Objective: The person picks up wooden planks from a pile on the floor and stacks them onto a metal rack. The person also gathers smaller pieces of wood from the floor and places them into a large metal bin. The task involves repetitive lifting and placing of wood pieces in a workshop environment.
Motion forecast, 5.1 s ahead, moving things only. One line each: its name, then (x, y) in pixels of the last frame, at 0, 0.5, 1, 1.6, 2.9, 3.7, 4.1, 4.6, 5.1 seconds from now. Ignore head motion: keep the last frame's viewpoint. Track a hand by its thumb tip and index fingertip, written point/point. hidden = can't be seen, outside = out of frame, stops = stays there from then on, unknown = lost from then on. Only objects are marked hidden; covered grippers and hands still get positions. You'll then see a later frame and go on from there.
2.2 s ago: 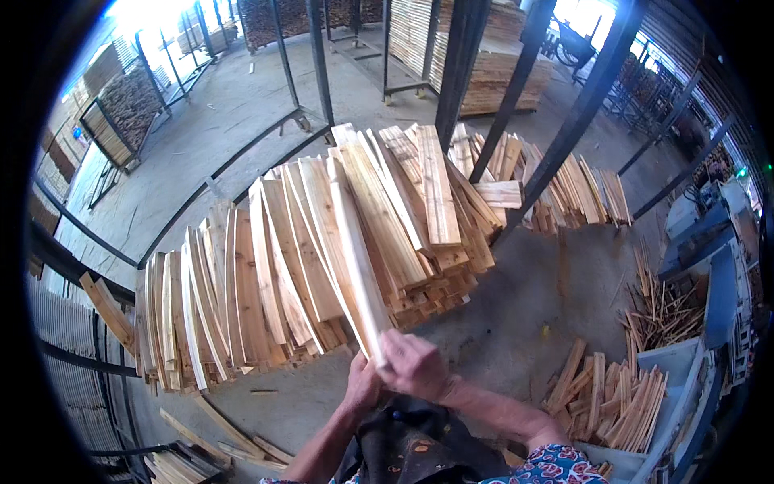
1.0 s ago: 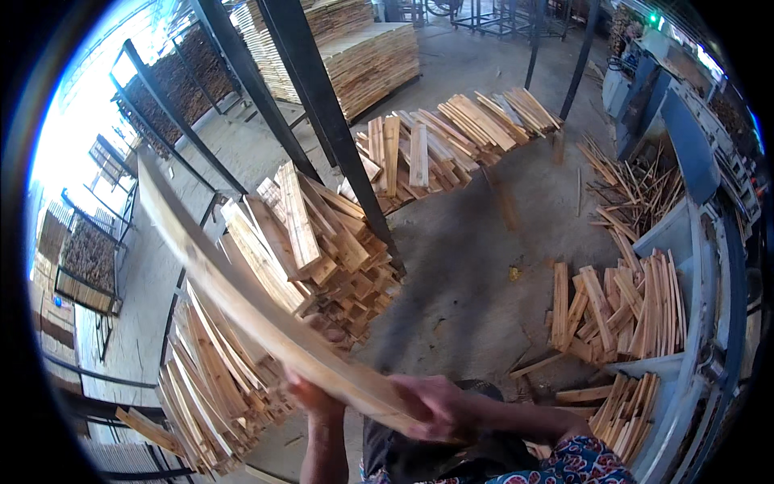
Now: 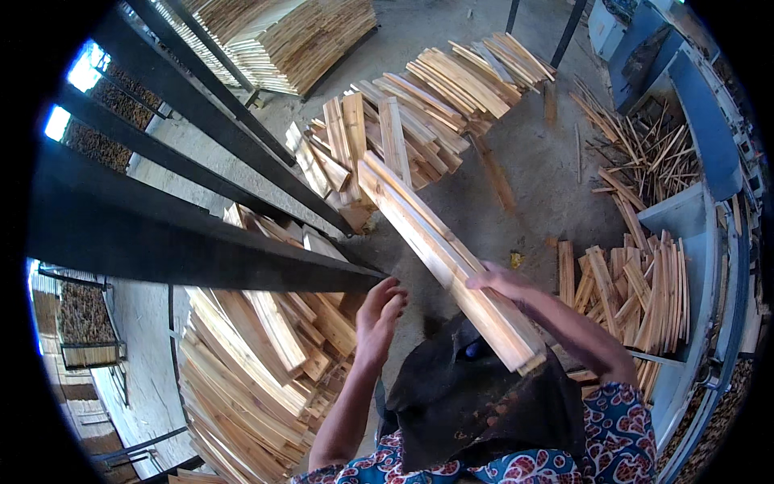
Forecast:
small bunch of long wooden planks: (447, 257) (376, 164) (353, 198) (333, 171) (295, 185) (344, 243) (344, 243) hidden hidden
left hand: (397, 298)/(393, 280) (241, 364)/(224, 331) (259, 377)/(238, 351) (294, 439)/(263, 376) (276, 362)/(261, 346) (336, 274)/(300, 267) (435, 304)/(414, 289) (559, 388)/(553, 380) (582, 415)/(576, 412)
right hand: (466, 285)/(461, 273) (391, 259)/(389, 257) (361, 259)/(370, 265) (366, 243)/(376, 251) (369, 258)/(372, 263) (514, 388)/(511, 390) (511, 417)/(510, 413) (553, 473)/(552, 473) outside

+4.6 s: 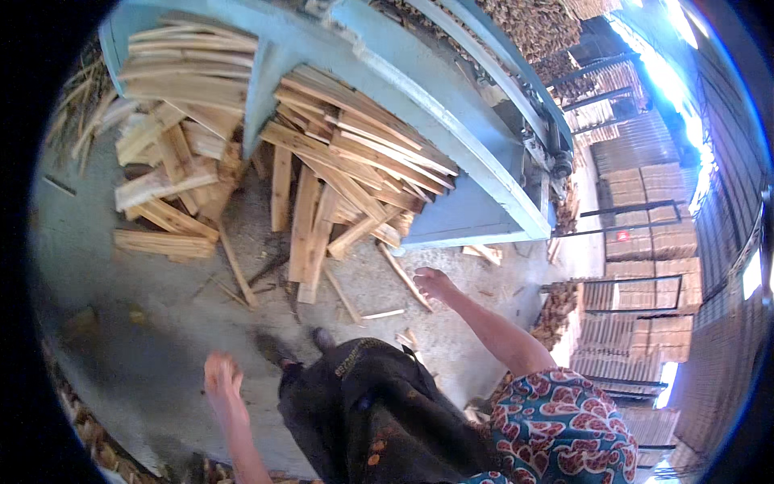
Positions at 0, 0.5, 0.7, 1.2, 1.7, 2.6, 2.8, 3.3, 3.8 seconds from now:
large bundle of wooden planks: (369, 137) (369, 137) (369, 137) (383, 149) (369, 159) (350, 171) (347, 170) (351, 178) (321, 202)
left hand: (217, 367)/(215, 356) (315, 230)/(314, 231) (352, 198)/(350, 201) (377, 166)/(370, 174) (356, 181)/(362, 186) (330, 200)/(336, 199) (328, 198)/(335, 195) (324, 188)/(333, 190) (280, 226)/(290, 223)
right hand: (414, 279)/(414, 273) (468, 178)/(468, 183) (481, 154)/(481, 160) (466, 157)/(457, 160) (455, 188)/(447, 191) (379, 182)/(383, 155) (383, 186)/(384, 160) (415, 152)/(415, 153) (378, 179)/(380, 172)

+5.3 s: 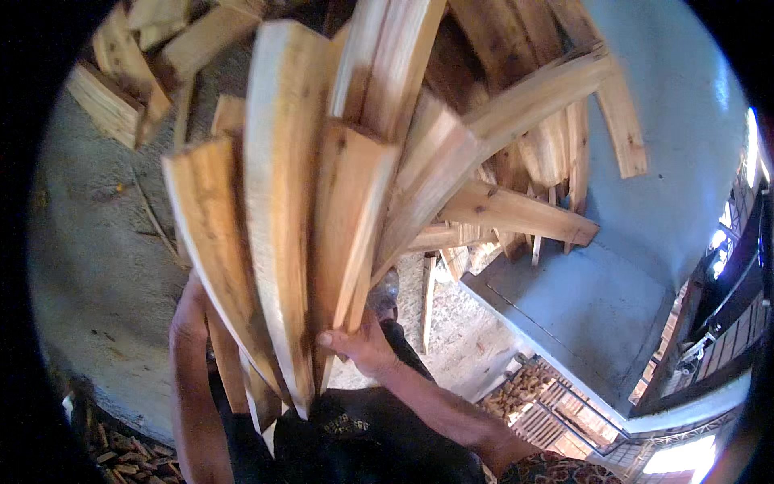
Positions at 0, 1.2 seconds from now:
large bundle of wooden planks: (296, 236) outside
right hand: (321, 337)/(329, 293) outside

